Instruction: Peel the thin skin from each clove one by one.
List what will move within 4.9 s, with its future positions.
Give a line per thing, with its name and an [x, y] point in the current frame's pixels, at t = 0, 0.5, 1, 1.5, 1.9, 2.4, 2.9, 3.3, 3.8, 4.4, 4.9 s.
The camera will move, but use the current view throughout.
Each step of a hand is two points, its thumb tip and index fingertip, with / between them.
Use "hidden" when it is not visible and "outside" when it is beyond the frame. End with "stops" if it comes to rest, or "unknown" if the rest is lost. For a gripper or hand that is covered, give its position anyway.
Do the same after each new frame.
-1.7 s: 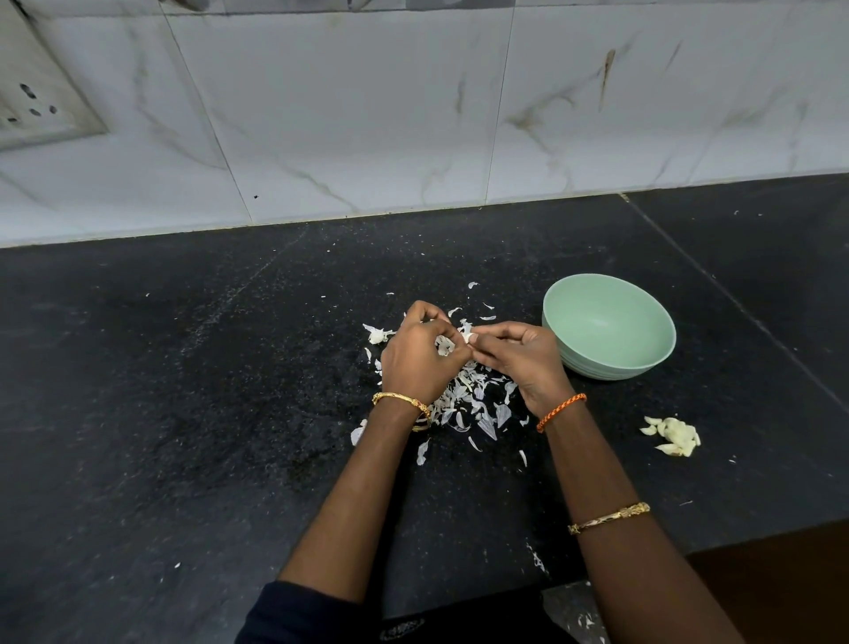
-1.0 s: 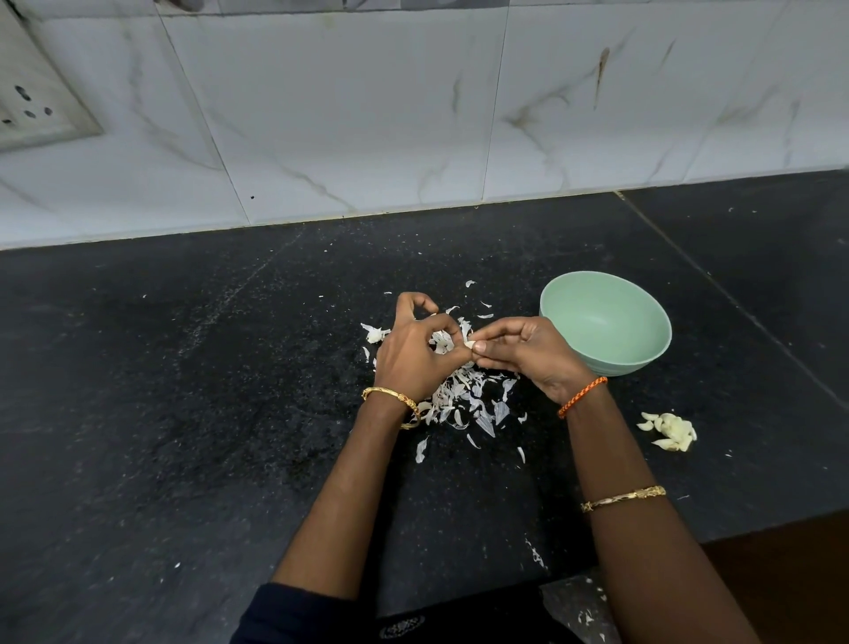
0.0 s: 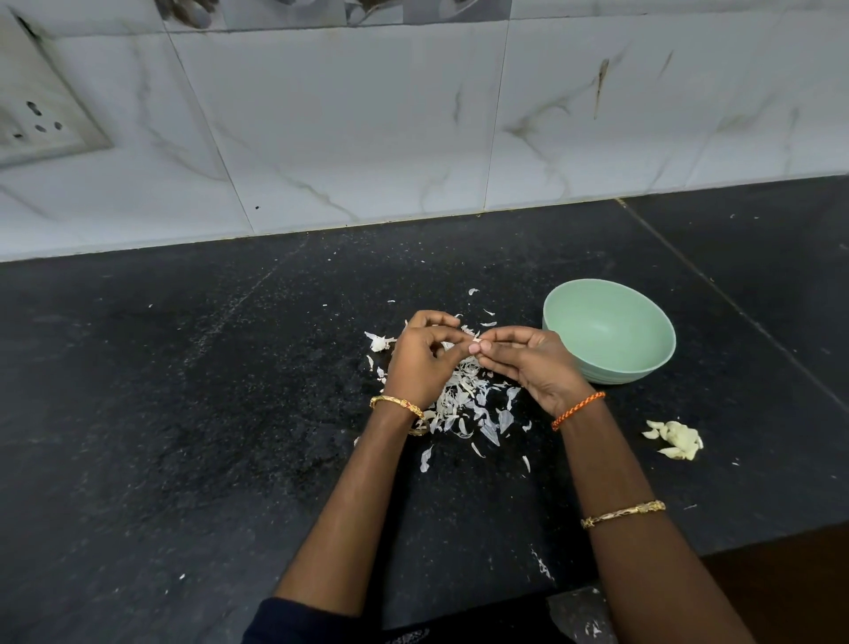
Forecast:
small garlic clove: [476, 343] [471, 341] [461, 341] [455, 338] [458, 338] [448, 334] [455, 332] stops
left hand: [477, 346]/[475, 336] [465, 339]/[467, 330] [454, 343]/[458, 326] [451, 340]/[458, 327] [451, 342]/[456, 326] [447, 338]/[451, 321] [448, 342]/[450, 320] [456, 336]/[438, 302] [461, 334]/[426, 308] [454, 331]/[457, 330] [456, 335]/[459, 330]
right hand: [479, 349]/[480, 340] [475, 351]/[474, 342] [471, 348]/[469, 343] [468, 351]/[474, 334] [466, 333]/[467, 337] [486, 338]/[484, 341] [457, 335]/[457, 326] [459, 335]/[460, 324] [461, 338]/[460, 318] [463, 337]/[461, 322] [453, 336]/[468, 336]

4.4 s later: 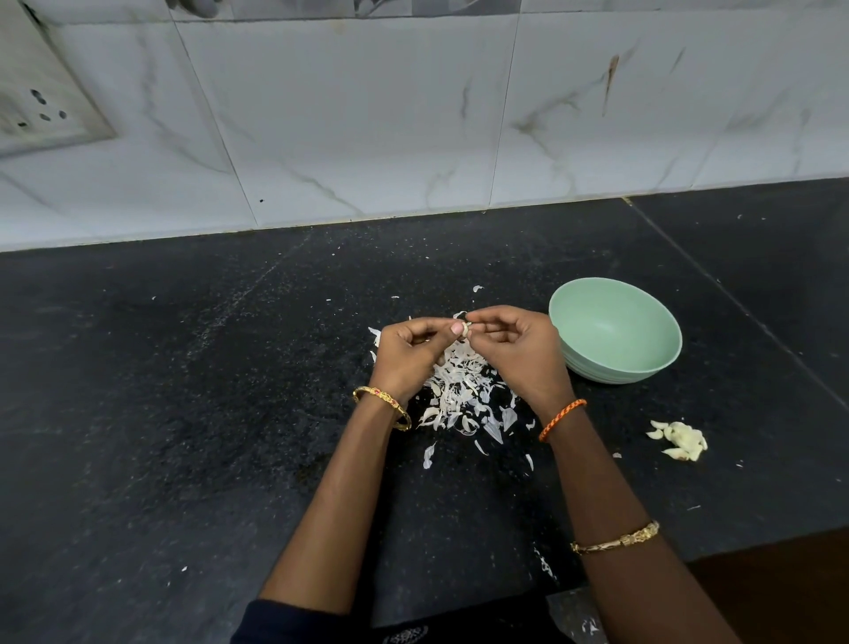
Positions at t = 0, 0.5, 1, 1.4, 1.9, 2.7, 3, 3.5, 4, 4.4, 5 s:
small garlic clove: [464, 327] [465, 329] [464, 328] [457, 329] [465, 329] [454, 329] [453, 340] [464, 353] [485, 341] [484, 349] [478, 343]
left hand: [459, 328]/[462, 327] [461, 332]/[464, 327] [461, 327]/[462, 326] [451, 325]/[452, 326] [464, 320]/[460, 324] [456, 317]/[443, 338] [456, 326]/[441, 346] [468, 342]/[460, 361] [482, 336]/[484, 345] [477, 346]/[484, 347] [471, 337]/[477, 339]
right hand: [468, 335]/[466, 319] [459, 333]/[473, 333] [461, 334]/[456, 339] [462, 334]/[456, 351] [474, 346]/[464, 355] [461, 338]/[452, 336] [455, 350]/[450, 350] [462, 359]/[478, 377] [489, 342]/[499, 356] [497, 343]/[502, 348] [482, 343]/[482, 337]

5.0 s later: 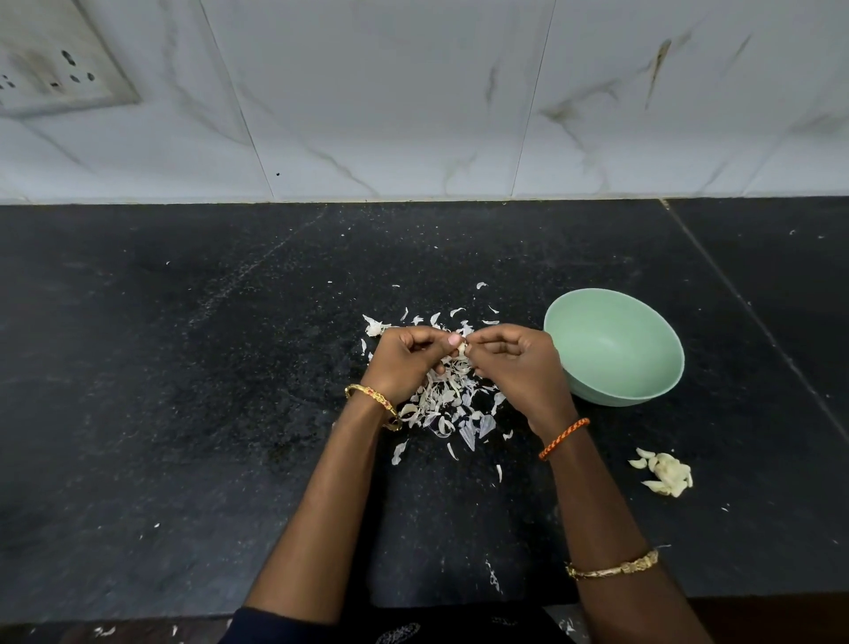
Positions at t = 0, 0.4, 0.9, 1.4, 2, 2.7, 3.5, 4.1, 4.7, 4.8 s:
small garlic clove: [462, 347] [463, 347] [467, 347] [463, 341] [461, 342] [478, 322] [469, 327] [469, 325] [481, 321] [483, 321]
left hand: [456, 339]/[462, 343] [459, 341]/[465, 339] [459, 354]/[468, 334] [457, 352]/[463, 347] [461, 354]/[469, 348] [468, 318]/[476, 318] [466, 326]/[465, 323] [466, 332]/[468, 335] [463, 326]/[467, 322] [451, 323]/[459, 326]
right hand: [466, 347]/[466, 341] [461, 348]/[463, 347] [474, 344]/[464, 354] [477, 343]/[476, 342] [462, 346]/[457, 333] [483, 329]/[479, 319] [474, 336]/[471, 324] [475, 333]/[473, 321] [488, 327]/[476, 313] [489, 326]/[476, 313]

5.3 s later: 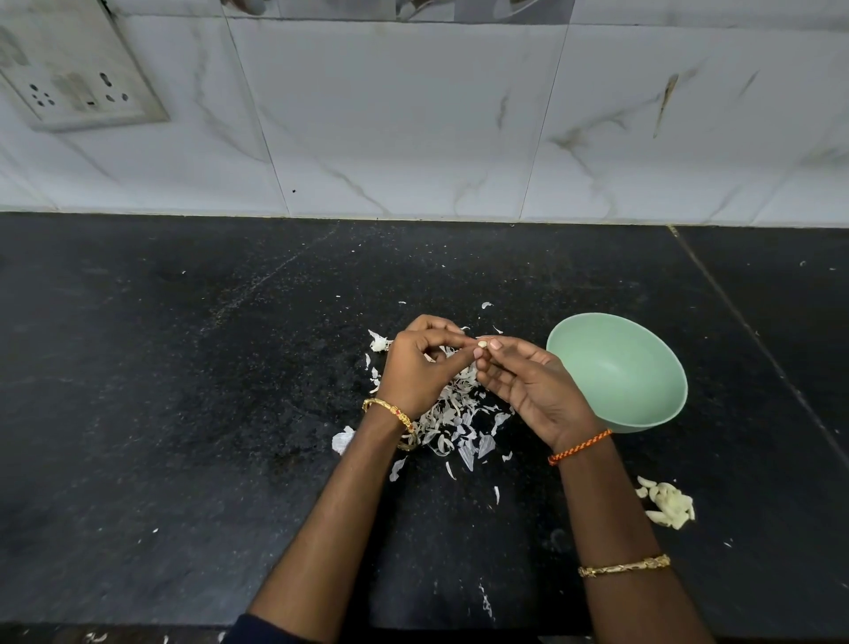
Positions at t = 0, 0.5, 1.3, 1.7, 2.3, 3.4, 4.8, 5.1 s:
small garlic clove: [482, 344] [476, 352] [481, 349] [479, 356] [474, 359] [471, 360] [470, 385] [466, 392]
left hand: [478, 350]/[481, 337] [471, 353]/[473, 349] [478, 346]/[474, 356] [478, 358]/[478, 354] [470, 353]/[468, 361] [468, 358]/[460, 370] [461, 384]/[463, 379] [460, 386]/[458, 387]
right hand: [487, 346]/[476, 342] [482, 352]/[475, 349] [480, 350]/[474, 349] [479, 364]/[475, 352] [476, 369]/[473, 356] [471, 368]/[465, 357] [471, 395]/[464, 375] [468, 399]/[461, 382]

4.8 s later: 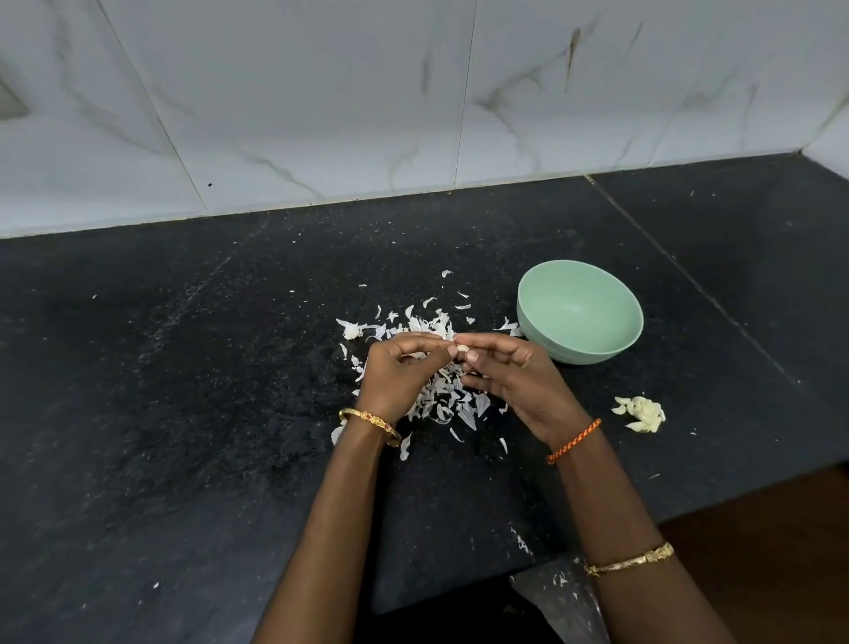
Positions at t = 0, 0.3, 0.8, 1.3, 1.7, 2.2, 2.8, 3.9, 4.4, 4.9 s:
small garlic clove: [462, 349] [459, 356] [454, 332] [457, 320] [463, 321] [456, 331] stops
left hand: [453, 350]/[454, 345] [451, 353]/[451, 353] [446, 329]/[457, 342] [423, 315]/[434, 334] [452, 321]/[453, 325] [452, 332]/[453, 328] [440, 326]/[446, 334] [448, 333]/[446, 331] [451, 339]/[450, 331] [445, 330]/[449, 329]
right hand: [464, 359]/[455, 340] [462, 363]/[453, 348] [454, 341]/[448, 324] [457, 329]/[452, 317] [462, 335]/[459, 317] [455, 341]/[455, 324] [450, 343]/[446, 319] [466, 328]/[459, 325] [482, 330]/[471, 334] [452, 343]/[453, 328]

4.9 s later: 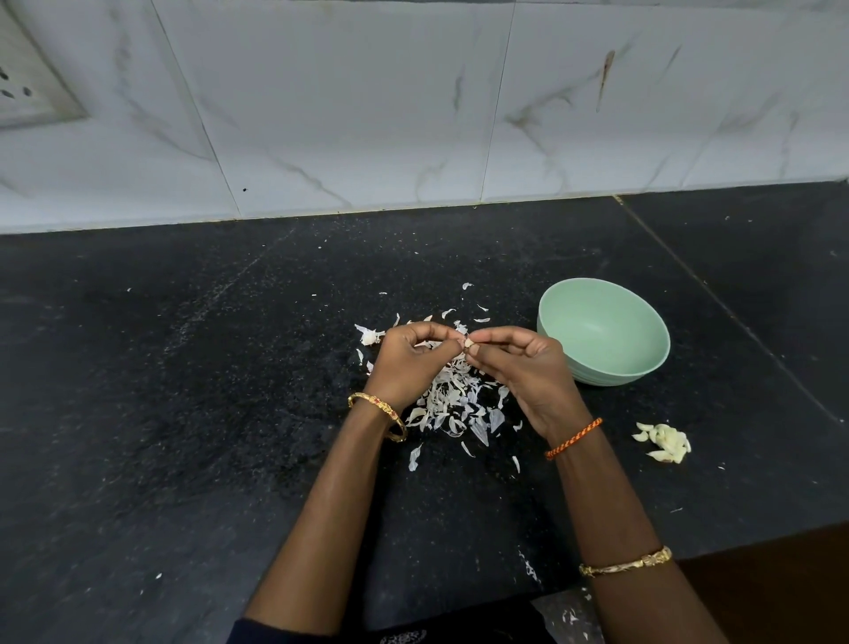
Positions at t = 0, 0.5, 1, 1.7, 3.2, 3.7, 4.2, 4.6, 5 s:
small garlic clove: [467, 343] [464, 344] [475, 341] [480, 369] [538, 419] [691, 423] [684, 438] hidden hidden
left hand: [462, 340]/[466, 339] [457, 346]/[459, 348] [439, 331]/[448, 346] [471, 354]/[478, 357] [542, 426]/[532, 418] [639, 438]/[623, 419] [631, 436]/[639, 424] [485, 379]/[492, 385] [386, 356]/[390, 360]
right hand: [468, 354]/[470, 338] [468, 352]/[469, 340] [474, 337]/[462, 340] [484, 366]/[468, 369] [544, 410]/[536, 414] [704, 425]/[700, 418] [703, 437]/[691, 426] [514, 382]/[506, 382] [426, 383]/[424, 385]

